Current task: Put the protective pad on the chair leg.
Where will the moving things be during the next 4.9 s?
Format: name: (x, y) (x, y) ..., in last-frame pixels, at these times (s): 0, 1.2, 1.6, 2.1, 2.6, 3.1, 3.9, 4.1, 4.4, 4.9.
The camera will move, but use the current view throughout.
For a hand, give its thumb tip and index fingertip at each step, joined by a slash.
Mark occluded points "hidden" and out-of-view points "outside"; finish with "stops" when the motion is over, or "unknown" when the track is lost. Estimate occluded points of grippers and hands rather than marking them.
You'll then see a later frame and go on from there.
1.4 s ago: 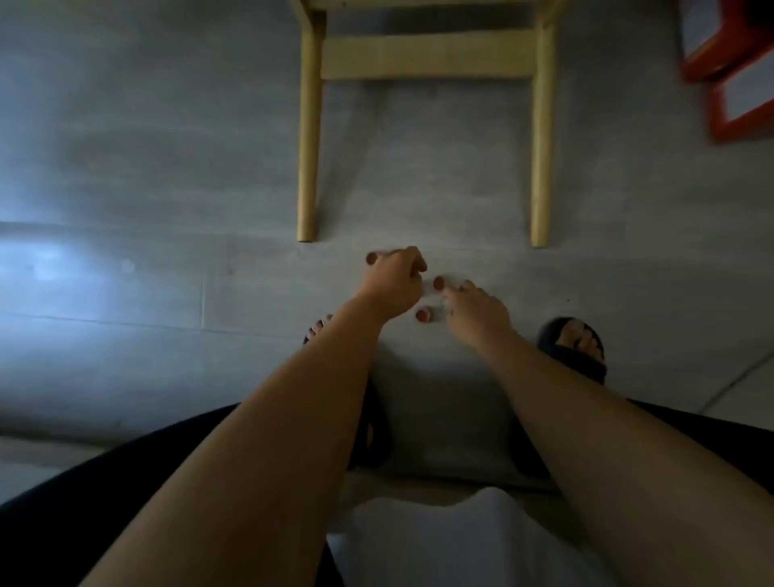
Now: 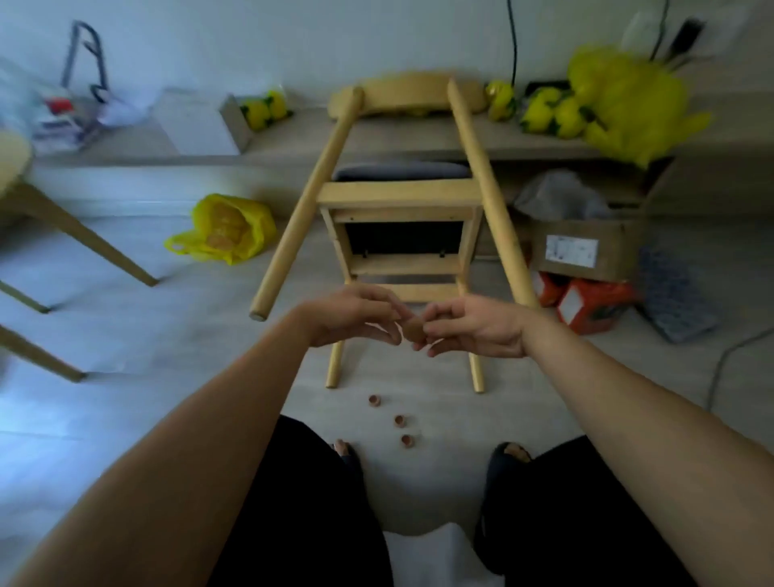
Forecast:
clear chair leg cap with brown pad: (414, 329) (424, 259) (429, 237) (427, 237) (430, 239) (425, 248) (507, 260) (497, 263) (497, 264) (483, 263)
left hand: (396, 320)/(409, 323) (412, 260)/(409, 271) (421, 238)/(414, 246) (415, 237)/(410, 242) (423, 244)/(418, 246) (419, 246)/(415, 246) (499, 269)/(495, 264) (500, 261)/(498, 257) (500, 266)/(496, 254) (495, 268)/(482, 250)
right hand: (424, 331)/(410, 330) (429, 252)/(437, 262) (429, 247)/(435, 230) (427, 246)/(433, 244) (433, 236)/(446, 245) (434, 253)/(440, 240) (519, 260)/(510, 245) (502, 264)/(493, 248) (497, 261)/(495, 258) (494, 266)/(485, 270)

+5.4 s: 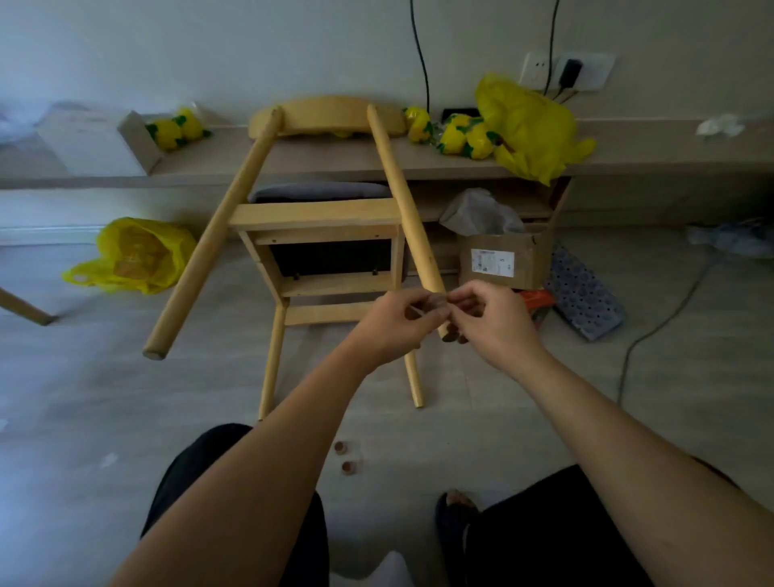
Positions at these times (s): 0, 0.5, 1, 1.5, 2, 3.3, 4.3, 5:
clear chair leg cap with brown pad: (437, 303) (447, 355) (446, 338) (451, 339) (452, 336) stops
left hand: (445, 308)/(446, 305) (448, 359)/(437, 352) (438, 341)/(433, 361) (445, 341)/(437, 360) (439, 343)/(432, 351) (431, 333)/(424, 342) (424, 335)/(417, 343) (429, 326)/(425, 332)
right hand: (443, 305)/(447, 301) (449, 363)/(461, 358) (443, 338)/(457, 329) (458, 334)/(467, 348) (463, 334)/(466, 341) (467, 332)/(461, 339) (462, 328)/(455, 336) (464, 323)/(455, 321)

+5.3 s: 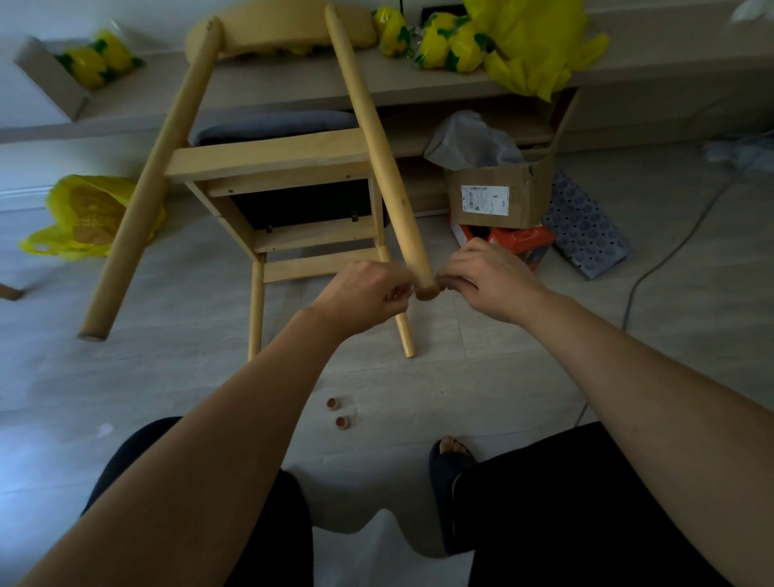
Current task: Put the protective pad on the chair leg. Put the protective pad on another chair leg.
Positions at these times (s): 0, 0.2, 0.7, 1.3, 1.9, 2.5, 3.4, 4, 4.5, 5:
clear chair leg cap with brown pad: (334, 403) (334, 403) (334, 403) (334, 403) (334, 403) (334, 403) (326, 400) (268, 321) (130, 316) (157, 292)
left hand: (407, 293)/(401, 301) (403, 293)/(396, 301) (409, 288)/(408, 286) (418, 277)/(417, 289) (384, 287)/(388, 295) (275, 371)/(286, 366) (295, 407)/(305, 393) (269, 338)/(276, 313) (124, 325)/(158, 313) (122, 307)/(189, 308)
right hand: (443, 278)/(437, 285) (443, 279)/(435, 284) (444, 282)/(436, 279) (434, 281)/(424, 292) (445, 306)/(425, 320) (322, 352)/(322, 359) (329, 400)/(330, 403) (260, 327)/(264, 331) (147, 296)/(143, 309) (169, 278)/(170, 288)

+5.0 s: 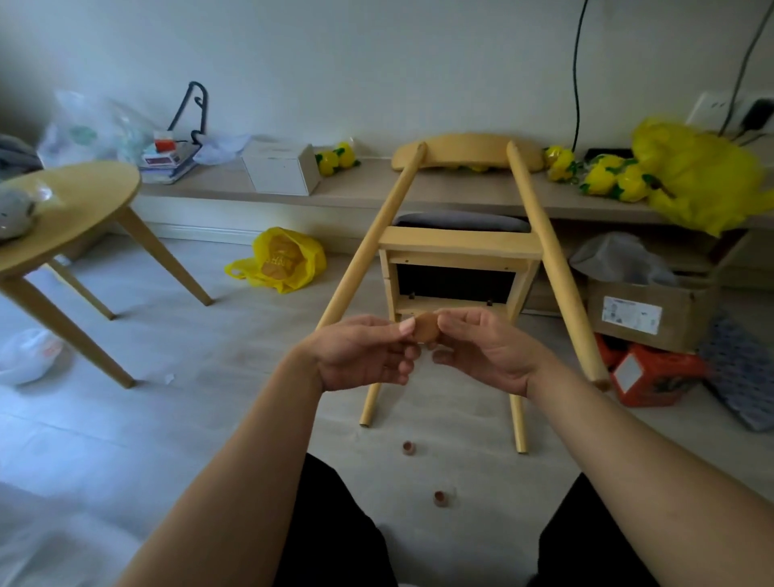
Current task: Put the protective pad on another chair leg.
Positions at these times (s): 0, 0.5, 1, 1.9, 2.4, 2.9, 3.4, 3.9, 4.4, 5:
clear chair leg cap with brown pad: (423, 327) (434, 319) (439, 313) (431, 293) (433, 295) (427, 300) (423, 301) (419, 302) (367, 327) (428, 334)
left hand: (420, 331)/(428, 344) (431, 324)/(419, 323) (426, 311)/(423, 319) (427, 302)/(426, 309) (428, 299)/(427, 286) (430, 304)/(425, 297) (431, 307)/(425, 297) (413, 299)/(414, 295) (362, 330)/(362, 326) (417, 337)/(424, 328)
right hand: (436, 319)/(413, 326) (440, 320)/(436, 321) (444, 302)/(453, 311) (435, 302)/(432, 289) (436, 308)/(432, 298) (432, 301)/(432, 306) (430, 301)/(433, 307) (424, 306)/(430, 309) (364, 328)/(378, 329) (424, 335)/(425, 339)

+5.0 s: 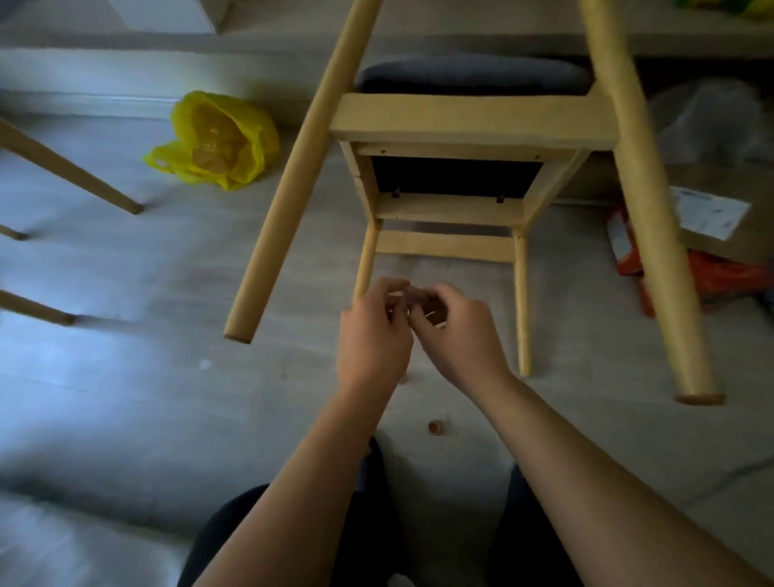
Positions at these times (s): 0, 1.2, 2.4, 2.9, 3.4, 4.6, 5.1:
clear chair leg cap with brown pad: (416, 299) (268, 433) (218, 360) (224, 356) (228, 349) (232, 337) (237, 333)
left hand: (400, 299)/(410, 283) (269, 421)/(257, 441) (207, 369)/(223, 391) (218, 352)/(225, 377) (221, 349)/(226, 370) (220, 340)/(238, 322) (224, 337)/(226, 346)
right hand: (410, 296)/(413, 298) (260, 436)/(286, 489) (215, 354)/(235, 389) (227, 358)/(236, 394) (229, 354)/(250, 383) (233, 344)/(252, 292) (239, 344)/(266, 356)

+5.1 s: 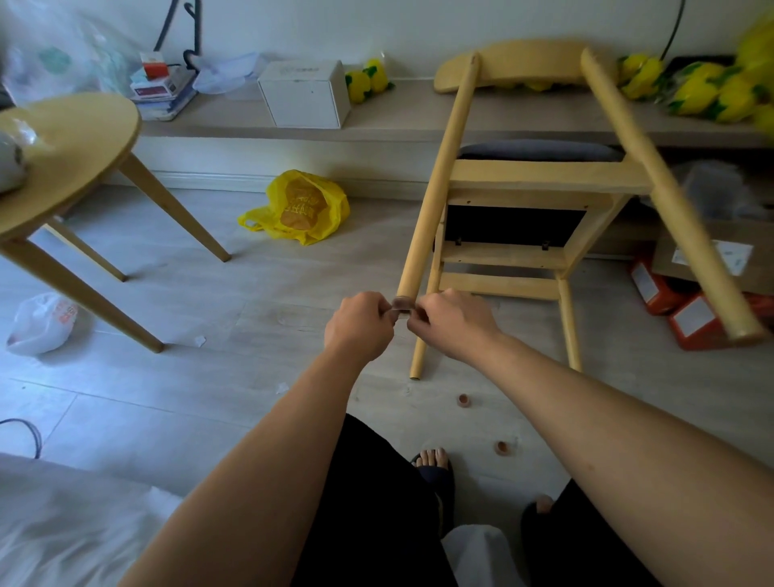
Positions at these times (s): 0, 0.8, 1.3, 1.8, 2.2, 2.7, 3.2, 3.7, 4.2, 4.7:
clear chair leg cap with brown pad: (404, 305) (403, 302) (392, 296) stops
left hand: (391, 310)/(389, 318) (386, 297)/(380, 302) (375, 294)/(378, 300) (373, 289)/(378, 287) (373, 284)/(379, 285) (366, 277)/(371, 289) (393, 295)/(375, 290) (388, 294)/(381, 288) (401, 291)/(389, 279) (481, 329)/(484, 319)
right hand: (412, 309)/(426, 321) (419, 300)/(426, 306) (409, 290)/(415, 302) (409, 291)/(418, 301) (405, 287)/(412, 299) (418, 281)/(422, 291) (418, 290)/(417, 280) (410, 303)/(410, 286) (462, 305)/(458, 299) (521, 329)/(518, 318)

